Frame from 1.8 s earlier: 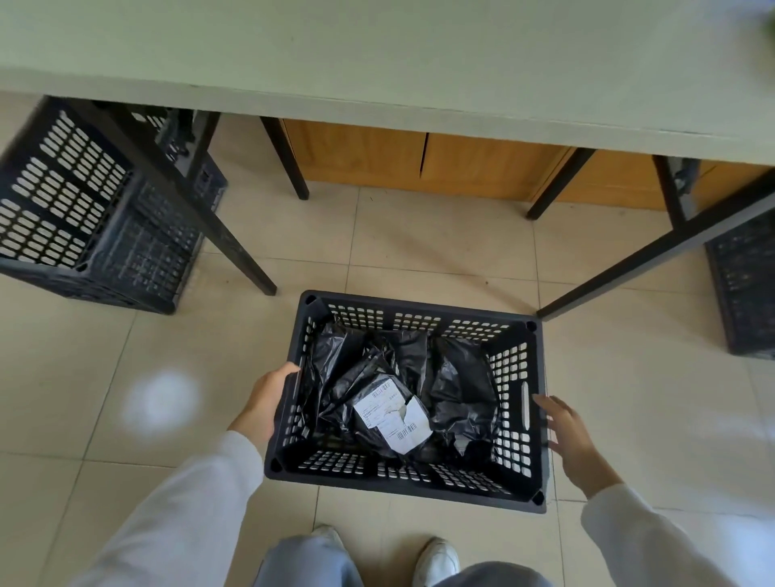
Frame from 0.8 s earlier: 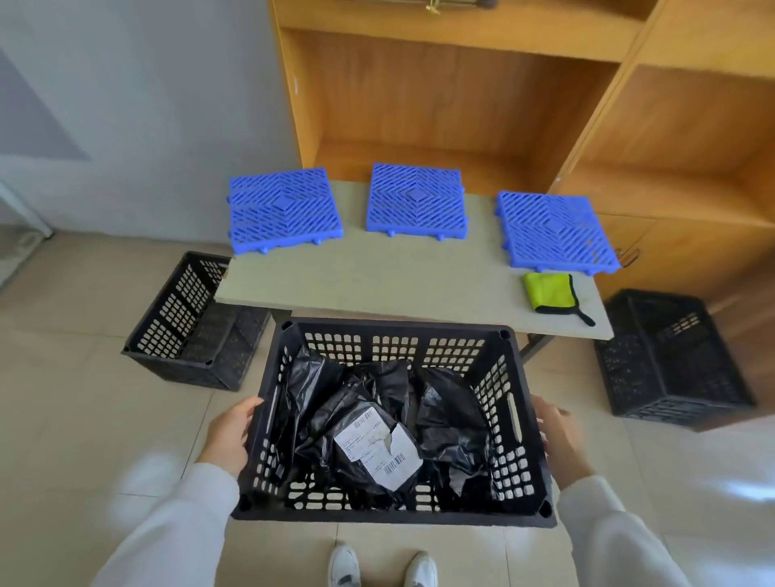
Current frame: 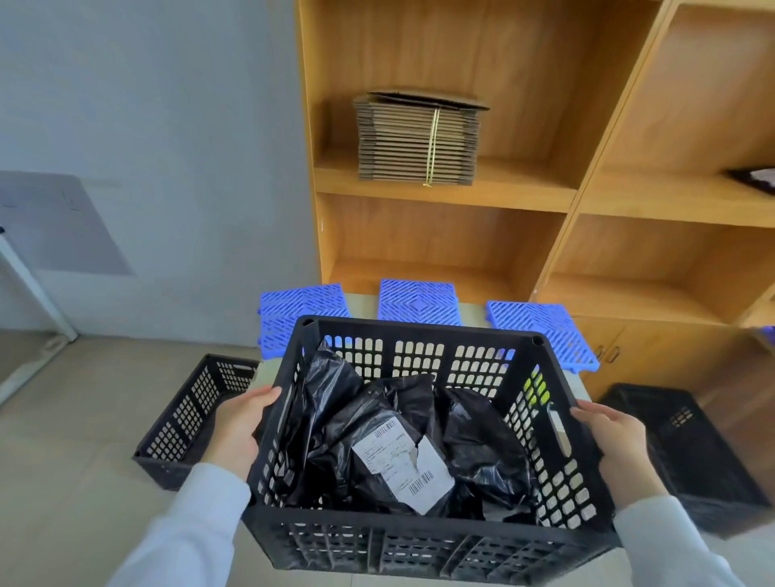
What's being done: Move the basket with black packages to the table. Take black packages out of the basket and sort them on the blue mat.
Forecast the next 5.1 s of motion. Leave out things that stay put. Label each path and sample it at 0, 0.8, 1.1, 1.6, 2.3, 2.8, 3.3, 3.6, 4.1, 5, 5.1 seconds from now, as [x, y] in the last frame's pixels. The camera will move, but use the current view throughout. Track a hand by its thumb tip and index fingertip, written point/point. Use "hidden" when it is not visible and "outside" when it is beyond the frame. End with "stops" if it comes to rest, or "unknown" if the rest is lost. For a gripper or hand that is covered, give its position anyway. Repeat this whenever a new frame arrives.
black plastic basket: [426, 448] [437, 386] [439, 378] [437, 375] [446, 372] stops
black package with torn white label: [397, 460] [397, 460] [397, 460] [397, 460] [397, 460] [422, 373] [424, 375] [429, 372] [428, 335] [332, 255] [314, 259]
left hand: [285, 391]/[278, 384] [332, 330]/[324, 329] [338, 319]/[328, 320] [342, 312]/[334, 313] [390, 321]/[394, 315] [405, 349]/[388, 333] [411, 360]/[392, 353] [424, 354]/[398, 356] [420, 309]/[410, 308] [327, 262]/[320, 256] [310, 265]/[303, 260]
right hand: [571, 413]/[576, 403] [545, 346]/[550, 338] [541, 332]/[545, 330] [540, 322]/[544, 321] [466, 330]/[463, 326] [430, 361]/[434, 351] [432, 365]/[435, 358] [440, 365]/[446, 360] [434, 320]/[438, 313] [353, 239]/[350, 251] [346, 241]/[344, 252]

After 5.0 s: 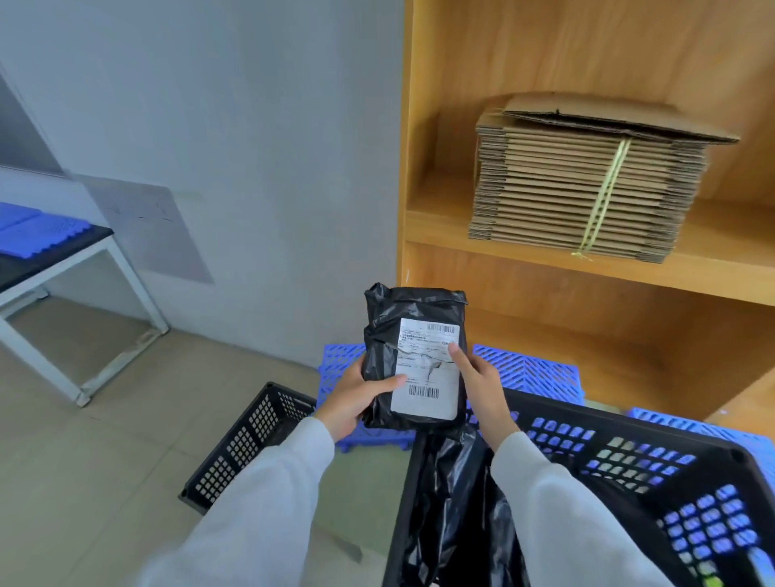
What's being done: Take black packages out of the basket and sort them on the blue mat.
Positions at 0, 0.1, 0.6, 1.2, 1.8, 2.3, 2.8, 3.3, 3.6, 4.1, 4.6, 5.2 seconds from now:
black package with torn white label: [415, 358] [391, 357] [350, 368] [344, 398] [341, 390] [332, 382] stops
plain black package: [451, 496] [451, 496] [451, 496] [451, 496] [451, 496] [451, 496] [451, 496] [451, 496] [460, 503] [484, 490] [531, 496] [562, 445]
left hand: [407, 380]/[398, 359] [382, 374]/[374, 357] [340, 373]/[334, 364] [332, 396]/[329, 388] [330, 388]/[329, 370] [408, 378]/[422, 366] [466, 437]/[464, 400] [470, 464]/[460, 400] [489, 472]/[471, 430] [506, 457]/[488, 425] [548, 423]/[550, 436] [523, 436]/[518, 428]
right hand: [452, 346]/[444, 357] [439, 341]/[434, 350] [423, 372]/[425, 377] [424, 379]/[427, 383] [413, 376]/[416, 381] [487, 370]/[477, 373] [532, 454]/[519, 461] [529, 483]/[516, 489] [521, 490]/[507, 495] [498, 482]/[503, 440] [544, 459]/[551, 428] [599, 424]/[584, 405]

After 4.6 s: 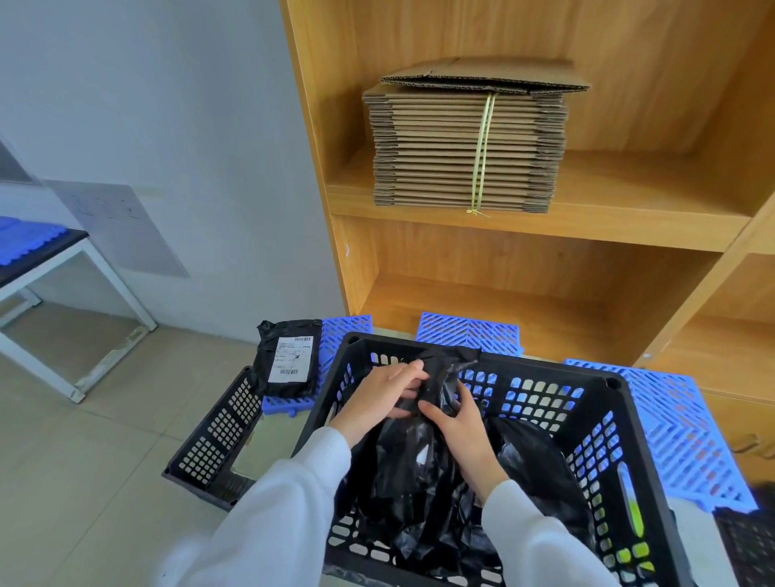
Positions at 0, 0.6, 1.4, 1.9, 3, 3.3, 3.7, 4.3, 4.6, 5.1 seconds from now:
plain black package: [418, 430] [440, 382] [418, 298] [422, 319] [440, 333] stops
black package with white streak: [427, 480] [427, 480] [427, 480] [427, 480] [427, 480] [427, 480] [427, 480] [414, 481] [413, 478] [429, 427]
left hand: [421, 361]/[430, 374] [399, 374]/[403, 370] [385, 290]/[387, 290] [405, 312]/[400, 313] [405, 328]/[403, 334] [399, 304]/[403, 311] [406, 308]/[410, 314] [414, 445]/[390, 422] [424, 464]/[375, 433] [445, 414]/[395, 396]
right hand: [418, 394]/[441, 370] [460, 358]/[459, 345] [469, 303]/[462, 306] [475, 331]/[470, 339] [477, 323]/[479, 326] [474, 319]/[480, 317] [483, 335]/[471, 332] [476, 444]/[465, 450] [466, 454]/[456, 459] [423, 437]/[451, 392]

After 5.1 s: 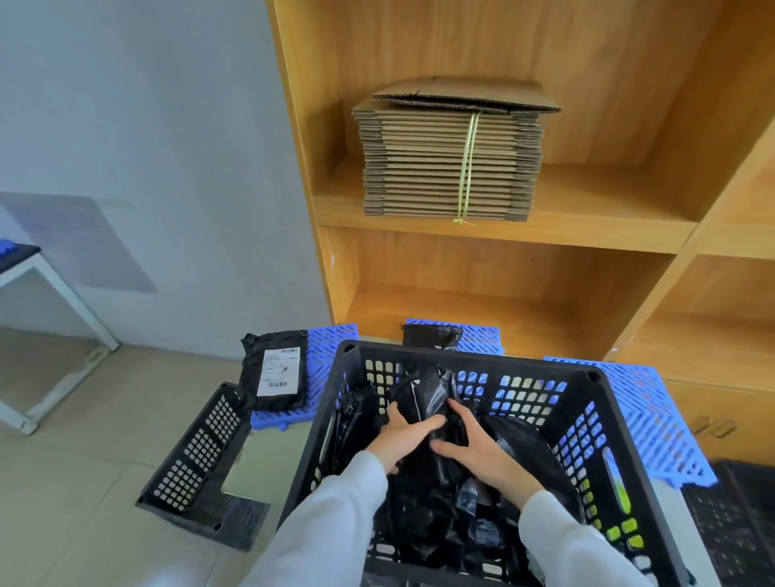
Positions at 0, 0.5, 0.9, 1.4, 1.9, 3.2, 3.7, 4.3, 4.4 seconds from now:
black package with white streak: [424, 430] [412, 433] [425, 415] [440, 404] [481, 371] [486, 350] [483, 351] [482, 339] [482, 339]
left hand: [445, 414]/[393, 401] [393, 382]/[419, 392] [423, 393]/[433, 398] [412, 404]/[392, 372] [440, 335]/[431, 330] [413, 320]/[410, 322] [414, 321]/[411, 322] [419, 332]/[431, 330] [420, 339]/[430, 330]
right hand: [427, 438]/[448, 392] [390, 448]/[401, 398] [432, 400]/[422, 397] [453, 413]/[458, 401] [502, 367]/[503, 363] [499, 350]/[498, 349] [498, 345]/[503, 348] [503, 322]/[502, 316] [502, 333]/[497, 325]

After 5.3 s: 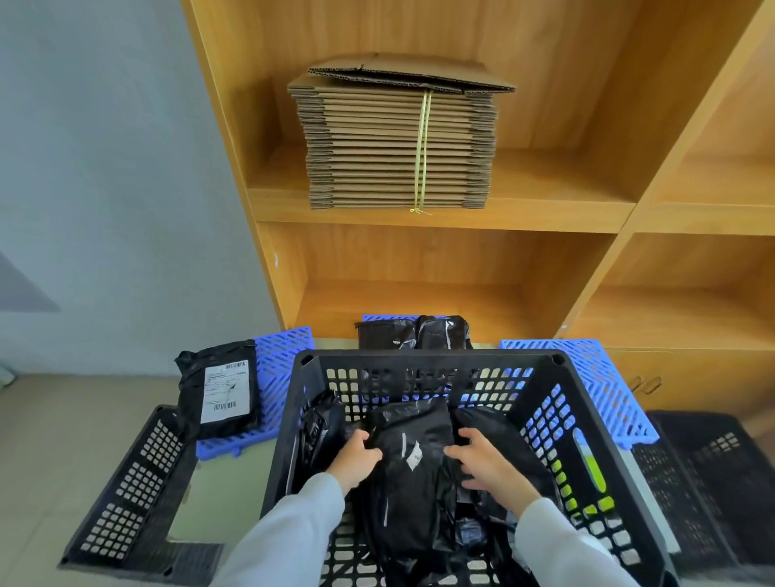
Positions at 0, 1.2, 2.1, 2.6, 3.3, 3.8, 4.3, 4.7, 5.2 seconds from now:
black package with white label scrap: [412, 472] [401, 454] [425, 412] [432, 369] [415, 301] [441, 341] [446, 343] [445, 329] [445, 329]
left hand: [380, 451]/[369, 434] [371, 421]/[366, 429] [355, 423]/[359, 415] [411, 374]/[403, 367] [413, 303]/[404, 304] [436, 329]/[414, 328] [423, 340]/[410, 330] [426, 314]/[431, 307] [406, 376]/[420, 376]
right hand: [443, 447]/[456, 431] [415, 453]/[418, 446] [445, 430]/[454, 408] [458, 369]/[453, 362] [512, 325]/[505, 324] [508, 323]/[504, 328] [510, 323]/[507, 329] [514, 321]/[510, 320] [503, 372]/[494, 365]

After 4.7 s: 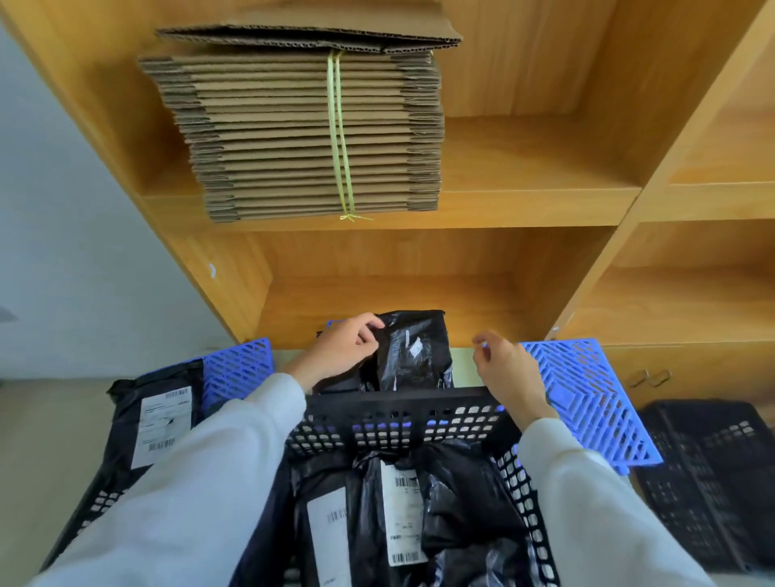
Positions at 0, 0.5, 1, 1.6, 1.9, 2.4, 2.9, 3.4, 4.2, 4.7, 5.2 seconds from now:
black package with barcode label: [469, 502] [469, 502] [469, 502] [452, 501] [448, 502] [422, 506] [406, 503] [387, 497] [407, 467] [387, 394] [219, 338]
left hand: [375, 342]/[382, 331] [331, 441]/[350, 441] [377, 507]/[387, 496] [451, 503]/[426, 479] [455, 514]/[425, 485] [428, 522]/[405, 485] [377, 548]/[388, 498] [335, 526]/[344, 517] [365, 495]/[362, 482] [349, 447]/[333, 415] [152, 377]/[141, 362]
right hand: [482, 347]/[479, 343] [457, 429]/[448, 417] [470, 501]/[463, 486] [470, 507]/[477, 479] [467, 504]/[475, 476] [418, 500]/[422, 494] [400, 546]/[402, 523] [377, 542]/[396, 500] [407, 537]/[421, 502] [428, 429]/[425, 411] [317, 372]/[305, 373]

